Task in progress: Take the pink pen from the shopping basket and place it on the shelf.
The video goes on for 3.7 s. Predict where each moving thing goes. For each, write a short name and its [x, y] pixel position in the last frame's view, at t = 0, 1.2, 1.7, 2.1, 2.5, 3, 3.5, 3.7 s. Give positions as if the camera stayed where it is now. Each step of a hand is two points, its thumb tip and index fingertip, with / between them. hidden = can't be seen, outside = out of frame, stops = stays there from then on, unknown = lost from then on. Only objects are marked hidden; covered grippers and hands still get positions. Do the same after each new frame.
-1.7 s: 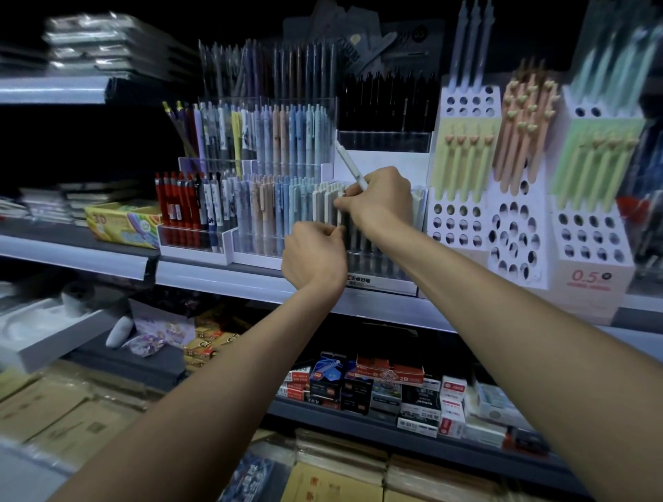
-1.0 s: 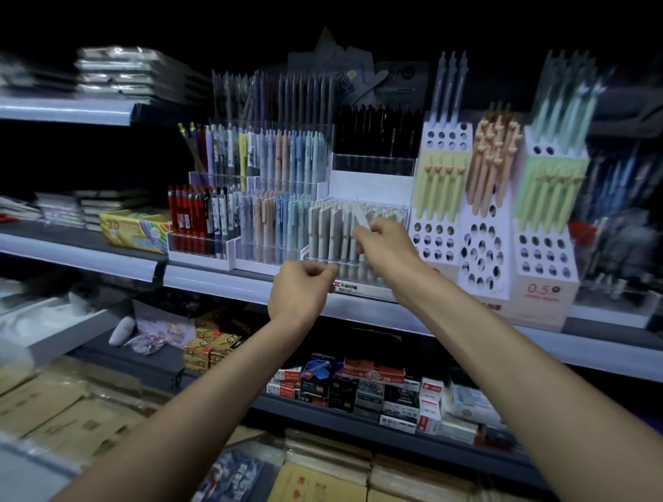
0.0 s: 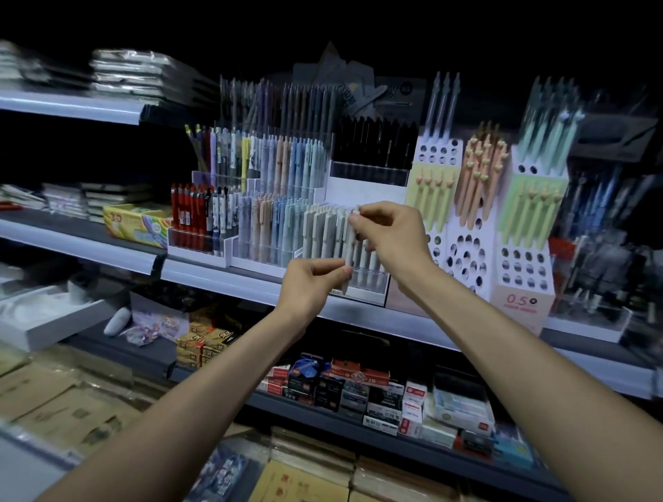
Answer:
white pen: [349, 252] [337, 243] [335, 244] [334, 246] [333, 250] hidden hidden hidden
left hand: [346, 269]/[347, 266] [336, 249]/[335, 258] [332, 252]/[334, 266] [329, 256]/[330, 269] [330, 266]/[327, 273] [334, 298]/[313, 265] [387, 375]/[358, 287] [414, 418]/[389, 326]
right hand: [351, 215]/[354, 214] [334, 219]/[344, 218] [331, 219]/[341, 220] [331, 221]/[339, 224] [332, 230]/[346, 235] [366, 261]/[390, 233] [438, 401]/[472, 302] [460, 459]/[488, 340]

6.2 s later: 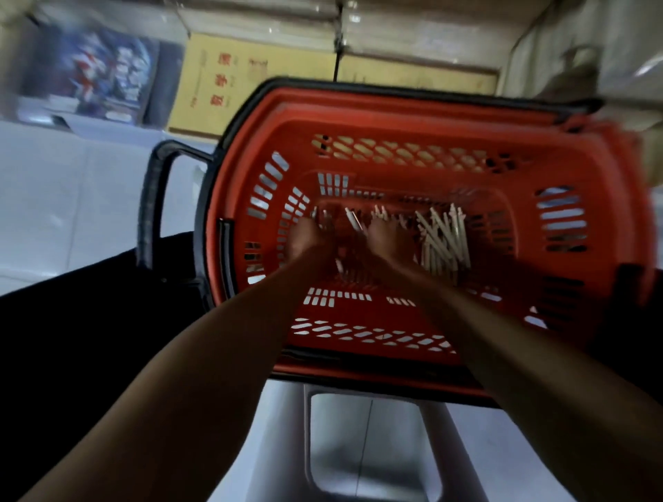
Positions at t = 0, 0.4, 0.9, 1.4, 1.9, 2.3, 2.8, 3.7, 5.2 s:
white pen: [333, 246] [338, 224] [316, 399] outside [329, 386] [343, 396] [322, 444] hidden hidden
white pen: [363, 229] [399, 226] outside outside [622, 446] [573, 421] [577, 436] hidden hidden
left hand: [334, 228]/[331, 238] [347, 209]/[325, 231] [302, 376]/[271, 397] outside [309, 411]/[349, 402] [352, 444]/[339, 402] outside/[323, 431] unknown
right hand: [371, 234]/[371, 239] [391, 238]/[413, 237] outside outside [585, 449]/[631, 498] [520, 432]/[592, 447] [573, 449]/[531, 458] unknown

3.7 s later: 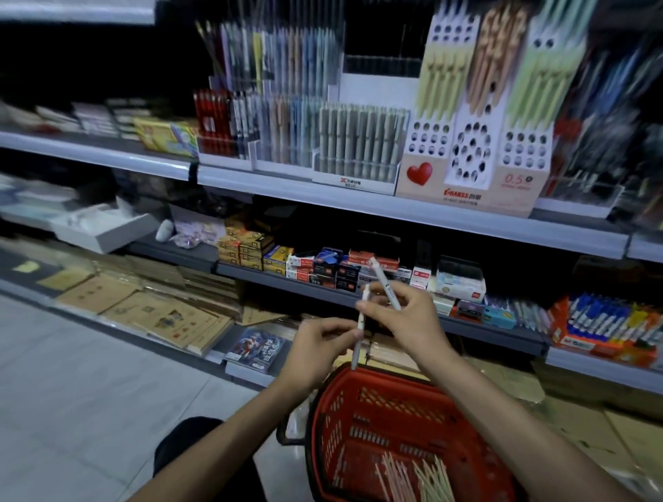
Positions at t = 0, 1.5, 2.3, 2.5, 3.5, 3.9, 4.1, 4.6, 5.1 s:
white pen: [360, 326] [357, 130] [358, 136] [358, 136] hidden hidden hidden hidden hidden
white pen: [391, 295] [372, 88] [372, 98] [374, 100] [388, 177] [381, 165] [379, 155] [377, 113] [374, 115]
left hand: [358, 335]/[364, 334] [361, 135]/[352, 145] [357, 149]/[351, 158] [357, 146]/[348, 157] [382, 182]/[386, 186] [379, 176]/[379, 175] [379, 166]/[375, 165] [379, 117]/[375, 120] [374, 117]/[370, 125]
right hand: [361, 307]/[367, 297] [355, 106]/[364, 108] [356, 107]/[364, 113] [356, 111]/[367, 117] [396, 168]/[383, 173] [392, 141]/[391, 133] [388, 123]/[389, 119] [377, 82]/[379, 81] [379, 92]/[381, 94]

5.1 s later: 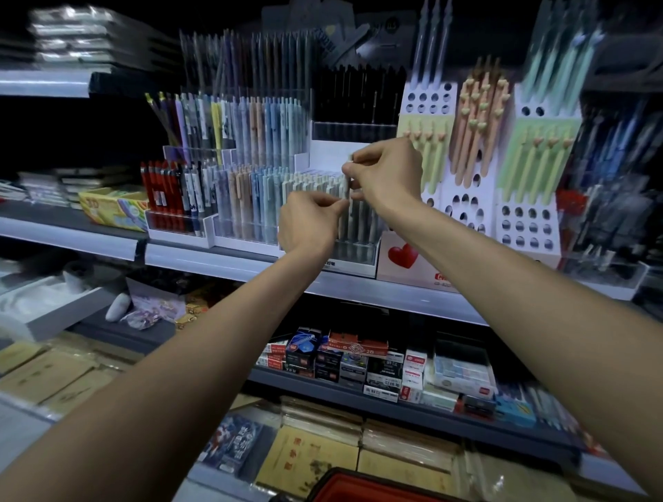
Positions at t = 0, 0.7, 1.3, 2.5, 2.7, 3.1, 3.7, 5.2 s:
white pen: [345, 194] [342, 214] [339, 212] [340, 218] hidden hidden hidden hidden
left hand: [344, 195]/[341, 204] [340, 216]/[339, 229] [339, 218]/[337, 227] [335, 232]/[336, 246] [334, 240]/[333, 256] [336, 279]/[313, 227] [386, 384]/[355, 288] unknown
right hand: [349, 169]/[350, 172] [340, 190]/[347, 193] [337, 191]/[343, 196] [344, 202]/[345, 198] [355, 211]/[348, 205] [357, 272]/[384, 213] [421, 406]/[468, 279] unknown

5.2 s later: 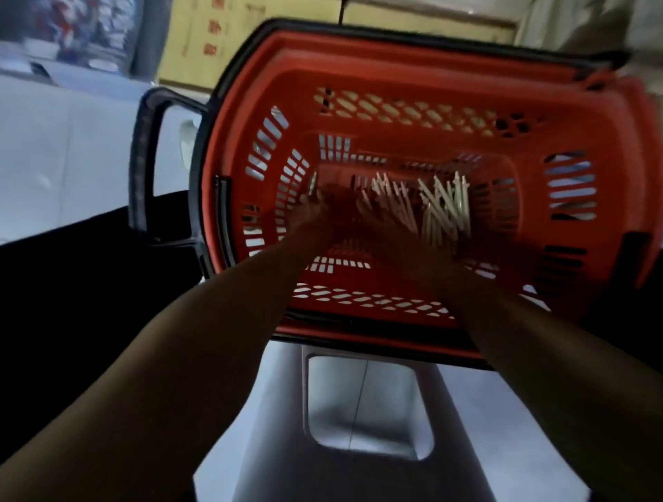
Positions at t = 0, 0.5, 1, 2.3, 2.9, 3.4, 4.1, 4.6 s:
white pen: hidden hidden [352, 215] [485, 422] outside hidden hidden hidden

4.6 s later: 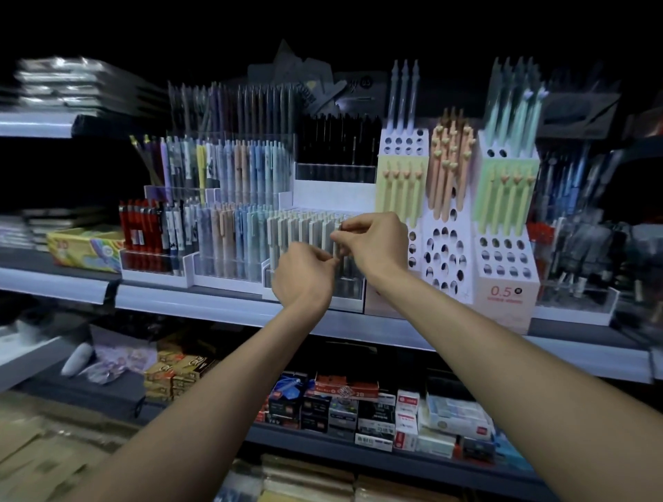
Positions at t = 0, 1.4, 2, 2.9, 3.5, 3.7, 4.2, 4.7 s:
left hand: [338, 254]/[336, 263] [325, 270]/[327, 281] [335, 288]/[322, 273] outside/[406, 412] outside outside outside outside
right hand: [332, 233]/[339, 233] [339, 236]/[336, 246] [370, 270]/[374, 261] outside/[493, 417] outside outside outside outside

